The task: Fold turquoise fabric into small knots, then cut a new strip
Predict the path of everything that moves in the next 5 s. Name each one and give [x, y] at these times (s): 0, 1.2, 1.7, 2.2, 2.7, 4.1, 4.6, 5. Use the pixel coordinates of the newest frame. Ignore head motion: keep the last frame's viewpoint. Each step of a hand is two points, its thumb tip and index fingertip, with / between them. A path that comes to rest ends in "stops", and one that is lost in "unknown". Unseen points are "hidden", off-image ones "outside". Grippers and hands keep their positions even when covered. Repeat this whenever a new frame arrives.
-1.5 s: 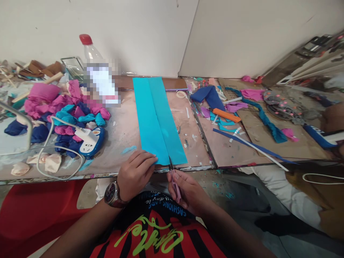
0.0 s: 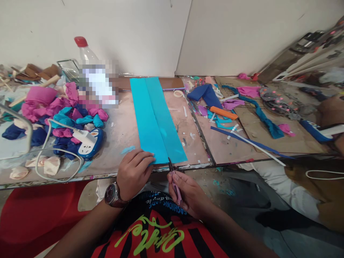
left hand: [151, 162]/[155, 160] [153, 167]/[158, 165] [153, 167]/[157, 164] [153, 166]/[157, 164] [152, 166]/[157, 164] [150, 168]/[155, 167] [148, 169]/[155, 171] [150, 170]/[156, 173]
right hand: [172, 173]/[169, 182] [172, 166]/[168, 176] [173, 167]/[168, 177] [172, 168]/[168, 178] [171, 168]/[168, 179] [171, 170]/[162, 176] [172, 171]/[164, 181] [171, 170]/[162, 179]

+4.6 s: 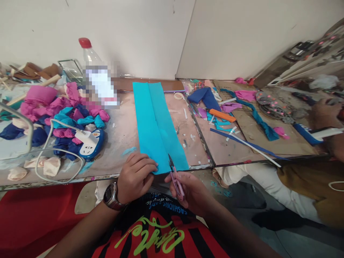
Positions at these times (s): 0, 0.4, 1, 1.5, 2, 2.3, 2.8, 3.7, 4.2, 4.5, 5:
pink thread snips: [175, 177] [175, 177] [174, 176] [173, 175] [174, 174] [174, 172] [174, 172] [173, 173] [174, 171] stops
right hand: [174, 172]/[166, 181] [174, 171]/[164, 180] [172, 172]/[165, 180] [171, 170]/[166, 179] [173, 169]/[167, 177] [174, 168]/[167, 176] [173, 165]/[166, 175] [171, 167]/[166, 176] [173, 166]/[166, 174] [172, 165]/[172, 178] [171, 165]/[172, 178]

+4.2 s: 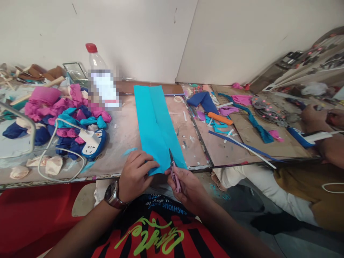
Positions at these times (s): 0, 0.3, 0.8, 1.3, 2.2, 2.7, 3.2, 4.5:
right hand: [173, 165]/[167, 174] [173, 164]/[173, 178] stops

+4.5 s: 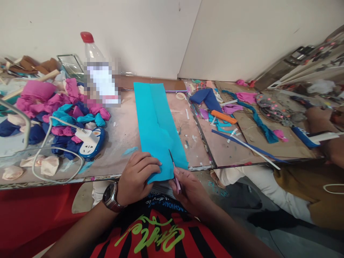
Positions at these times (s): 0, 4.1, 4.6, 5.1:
turquoise fabric sheet: [158, 131] [162, 139] [164, 143] [166, 142]
left hand: [152, 175]/[160, 172] [156, 174]/[165, 164] [159, 174]/[164, 156] [158, 171]/[166, 159]
right hand: [173, 166]/[173, 180] [170, 171]/[167, 181] [178, 174]/[173, 188] [176, 178]/[171, 172]

